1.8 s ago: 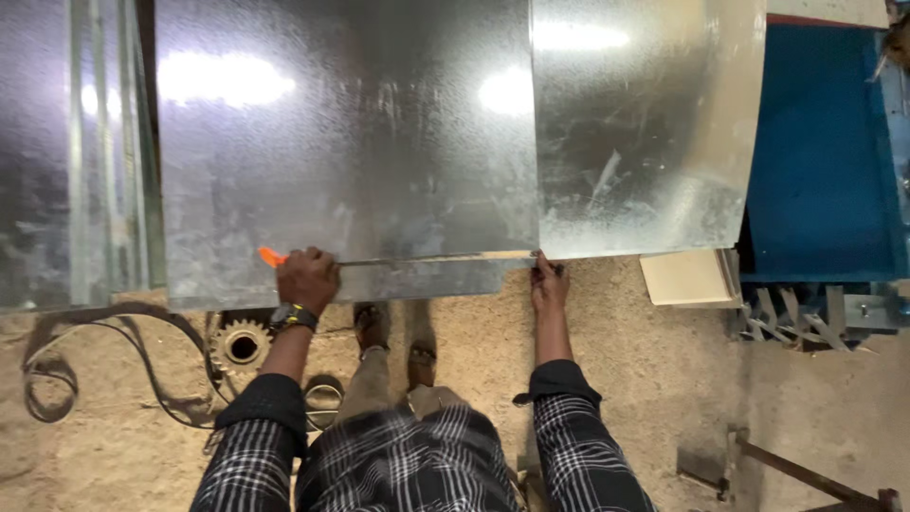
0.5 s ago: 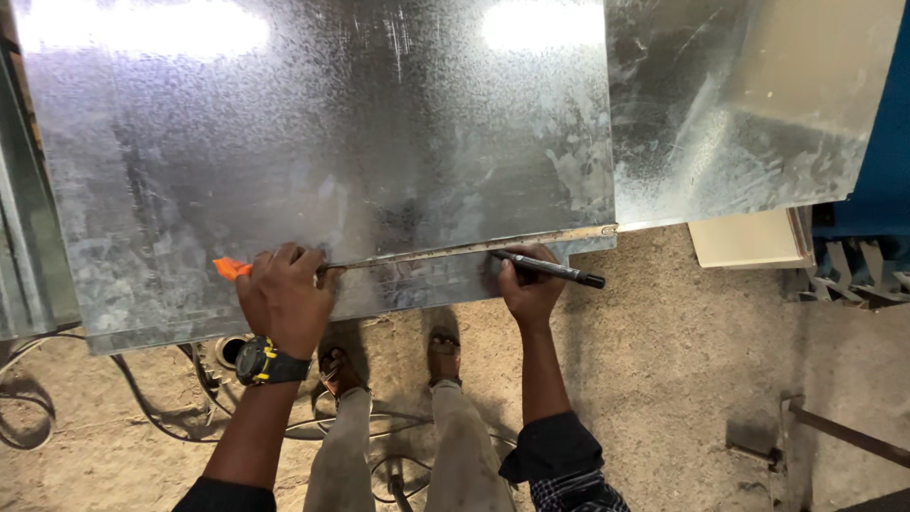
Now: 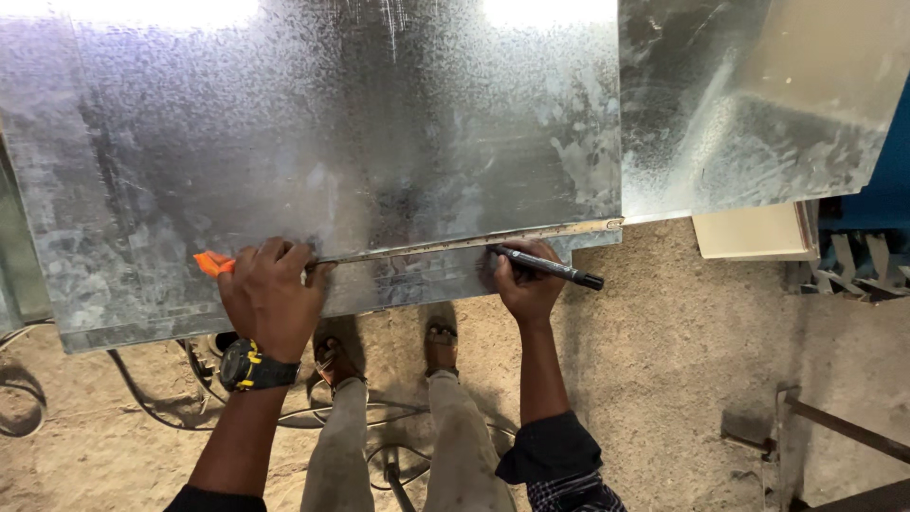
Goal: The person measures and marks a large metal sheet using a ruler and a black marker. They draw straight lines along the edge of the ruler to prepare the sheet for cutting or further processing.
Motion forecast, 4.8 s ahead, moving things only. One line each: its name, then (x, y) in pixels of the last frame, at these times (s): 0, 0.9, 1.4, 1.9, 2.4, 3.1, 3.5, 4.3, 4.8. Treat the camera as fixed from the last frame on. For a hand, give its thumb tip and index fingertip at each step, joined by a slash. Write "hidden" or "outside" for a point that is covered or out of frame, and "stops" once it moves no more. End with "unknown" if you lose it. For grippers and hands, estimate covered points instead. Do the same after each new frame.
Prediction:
black marker: (547, 266) (548, 272) (552, 270) (566, 277) (557, 271) (551, 273) (550, 274) (553, 274) (559, 279)

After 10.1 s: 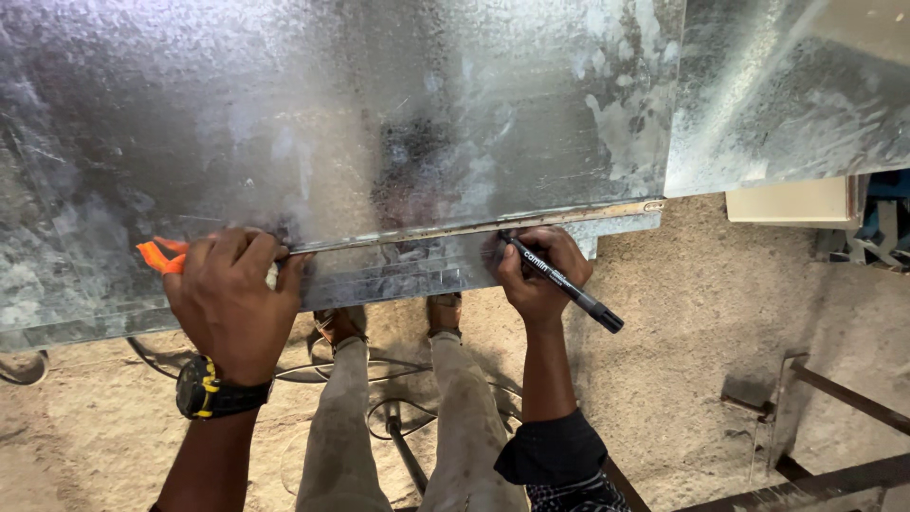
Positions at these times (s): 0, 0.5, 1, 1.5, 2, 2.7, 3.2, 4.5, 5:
blue tape measure with orange strap: (270, 270) (269, 271) (271, 270) (270, 270) (272, 266) (107, 291) (119, 291) stops
black marker: (562, 282) (561, 281) (561, 282) (576, 287) (585, 279) (499, 310) (420, 290) (403, 304) (403, 305)
left hand: (300, 259)/(275, 255) (300, 261)/(273, 255) (301, 258)/(275, 254) (298, 260)/(274, 256) (313, 258)/(286, 249) (149, 276)/(116, 273) (153, 279)/(125, 278) stops
right hand: (512, 245)/(521, 238) (511, 246)/(523, 238) (511, 245)/(521, 237) (524, 252)/(530, 247) (531, 249)/(542, 243) (454, 261)/(463, 259) (363, 264)/(376, 250) (348, 270)/(360, 257) (348, 272)/(360, 257)

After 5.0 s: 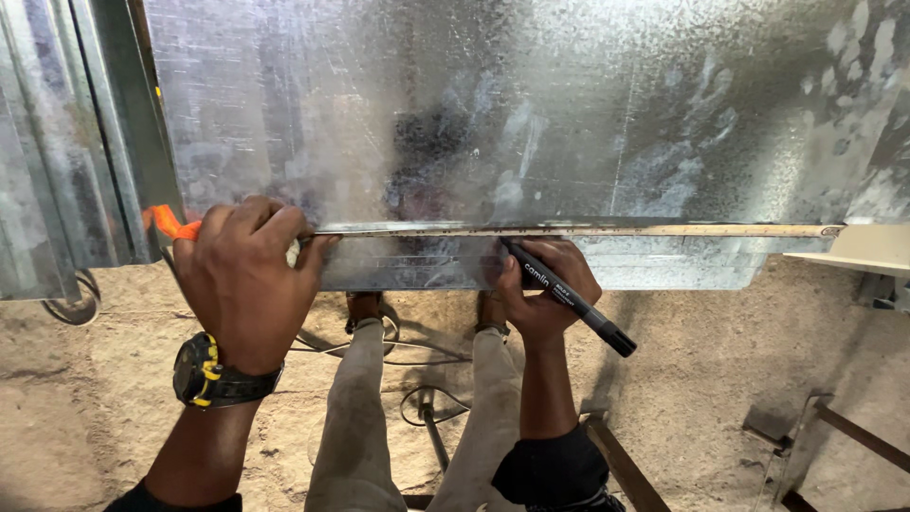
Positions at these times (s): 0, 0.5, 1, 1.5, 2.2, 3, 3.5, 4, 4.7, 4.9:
blue tape measure with orange strap: (290, 249) (289, 249) (289, 249) (288, 249) (290, 249) (291, 249) (292, 249) (291, 248) (267, 251) (258, 264)
black marker: (569, 296) (569, 296) (572, 297) (575, 296) (582, 296) (583, 297) (578, 296) (586, 296) (618, 297) (628, 318)
left hand: (328, 239)/(298, 232) (328, 240)/(298, 234) (328, 240)/(299, 233) (327, 240)/(300, 233) (330, 239)/(300, 232) (331, 241)/(300, 234) (331, 242)/(300, 235) (331, 243)/(302, 234) (324, 244)/(288, 230) (301, 259)/(273, 248)
right hand: (512, 256)/(526, 242) (513, 256)/(528, 243) (515, 257)/(530, 244) (519, 256)/(532, 243) (519, 260)/(531, 246) (527, 259)/(539, 244) (521, 259)/(532, 245) (524, 264)/(533, 249) (552, 259)/(563, 249) (595, 255)/(617, 243)

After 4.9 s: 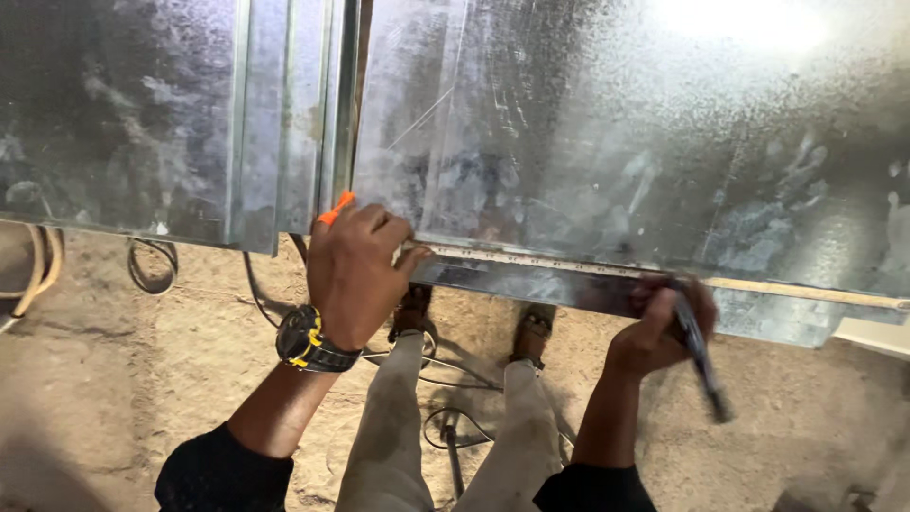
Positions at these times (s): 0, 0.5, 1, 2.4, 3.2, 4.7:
blue tape measure with orange strap: (391, 253) (454, 372) (543, 373) (659, 278) (569, 368) (571, 300)
black marker: (700, 356) (684, 461) (568, 417) (688, 360) hidden outside
large galvanized metal sheet: (668, 142) (668, 142) (668, 142) (668, 142) (668, 142) outside
left hand: (426, 255)/(405, 242) (489, 370)/(478, 363) (533, 326)/(527, 336) (519, 257)/(526, 274) (578, 333)/(607, 333) (568, 210)/(564, 220)
right hand: (673, 294)/(695, 285) (695, 369)/(710, 398) (517, 401)/(553, 387) (668, 331)/(644, 278) (575, 348)/(573, 310) outside

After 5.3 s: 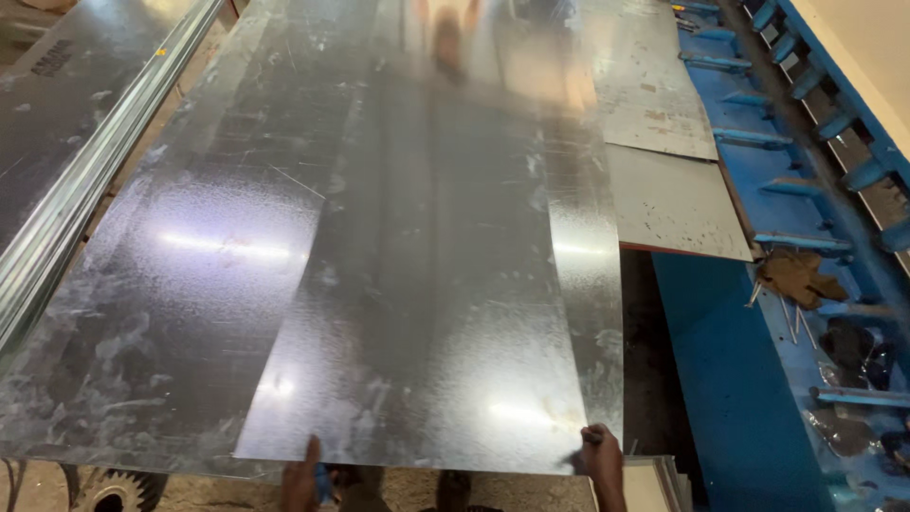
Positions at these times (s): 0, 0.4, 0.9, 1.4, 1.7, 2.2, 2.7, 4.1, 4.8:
blue tape measure with orange strap: (321, 484) (417, 486) (422, 480) (397, 489) (360, 496) (144, 479) (1, 435) (11, 423) outside
black marker: (590, 435) (669, 444) (660, 449) (618, 441) (574, 404) (411, 423) (315, 442) (337, 428) (335, 424)
large galvanized metal sheet: (434, 199) (497, 206) (507, 201) (505, 209) (505, 197) stops
large galvanized metal sheet: (235, 213) (235, 213) (235, 213) (235, 213) (235, 213) (235, 213) (226, 182) (238, 188) (220, 197)
left hand: (317, 420)/(323, 425) (419, 421)/(415, 432) (419, 413)/(428, 441) (407, 435)/(416, 464) (365, 462)/(364, 447) (153, 418)/(148, 420) (48, 393)/(16, 383) (42, 382)/outside (15, 381)/outside
right hand: (580, 419)/(584, 422) (652, 428)/(652, 425) (643, 425)/(642, 426) (613, 422)/(616, 425) (566, 381)/(571, 379) (397, 406)/(403, 398) (306, 419)/(329, 397) (336, 418)/(340, 410) (322, 406)/(334, 409)

